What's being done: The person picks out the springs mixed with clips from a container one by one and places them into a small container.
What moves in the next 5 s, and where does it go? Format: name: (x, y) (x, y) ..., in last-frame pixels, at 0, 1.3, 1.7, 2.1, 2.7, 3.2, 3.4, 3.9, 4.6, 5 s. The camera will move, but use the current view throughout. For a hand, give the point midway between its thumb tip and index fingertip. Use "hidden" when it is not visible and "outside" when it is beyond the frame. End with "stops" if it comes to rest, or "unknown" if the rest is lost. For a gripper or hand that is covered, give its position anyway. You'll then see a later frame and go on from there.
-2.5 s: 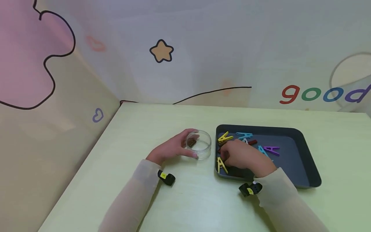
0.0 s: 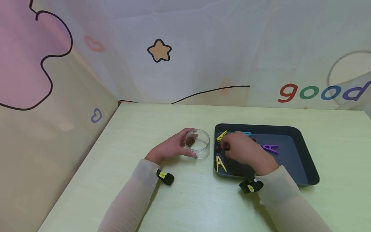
black coil spring: (226, 147) (219, 136) (216, 136) (214, 136) (209, 139) (207, 141) (207, 142) (206, 143) (206, 143) (201, 141)
right hand: (223, 148) (213, 135) (211, 136) (209, 137) (206, 140) (204, 141) stops

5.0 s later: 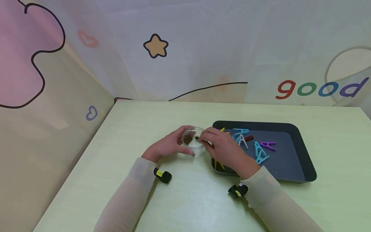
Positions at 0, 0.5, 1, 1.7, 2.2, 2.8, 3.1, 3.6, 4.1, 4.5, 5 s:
right hand: (201, 142) (202, 141) (204, 137) (212, 129) (214, 132) (216, 140) (215, 144) (216, 145) (216, 149) stops

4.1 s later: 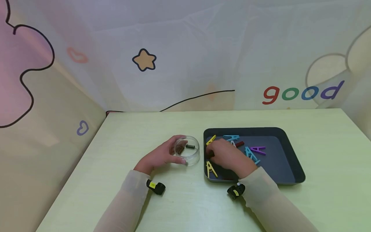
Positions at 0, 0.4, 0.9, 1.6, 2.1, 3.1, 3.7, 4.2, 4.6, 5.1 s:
brown coil spring: hidden (211, 154) (210, 153) (211, 151) (211, 148) (210, 144) (207, 143) (203, 143) (202, 143) (197, 146)
right hand: (208, 155) (209, 156) (209, 155) (210, 152) (209, 150) (207, 145) (204, 144) (201, 143) (199, 143) (196, 146)

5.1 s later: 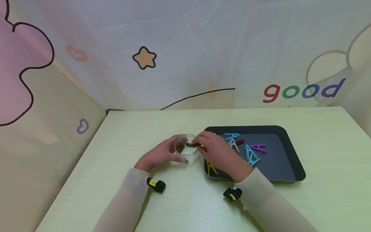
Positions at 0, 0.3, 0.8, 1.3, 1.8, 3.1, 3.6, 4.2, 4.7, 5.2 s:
brown coil spring: (197, 145) (193, 147) (191, 148) (191, 149) (191, 149) hidden hidden (194, 157) stops
right hand: (196, 144) (194, 146) (192, 147) (192, 148) (192, 149) (192, 148) (194, 145) (203, 134) (214, 126) (220, 123)

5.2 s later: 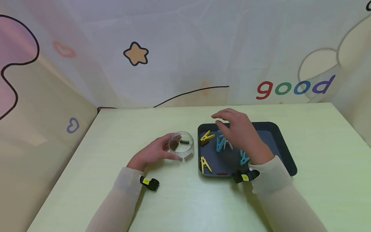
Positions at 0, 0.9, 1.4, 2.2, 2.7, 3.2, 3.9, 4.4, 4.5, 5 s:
dark red coil spring: (233, 139) (233, 139) (233, 139) (233, 139) (233, 139) (232, 139) (232, 138) (231, 136) (231, 135) (229, 131)
right hand: (214, 120) (225, 118) (227, 122) (228, 129) (229, 135) (229, 137) (229, 139) (228, 138) (228, 137) (227, 135)

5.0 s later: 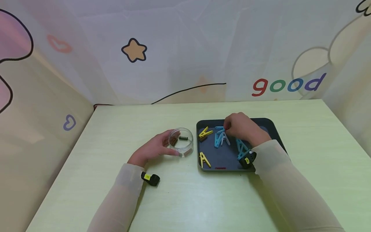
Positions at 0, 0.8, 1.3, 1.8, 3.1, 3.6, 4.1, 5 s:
dark red coil spring: (227, 128) (223, 125) (215, 126) (207, 127) (191, 132) (186, 134) (183, 134) (181, 138)
right hand: (224, 131) (220, 129) (213, 130) (204, 131) (188, 134) (185, 135) (182, 136) (180, 140)

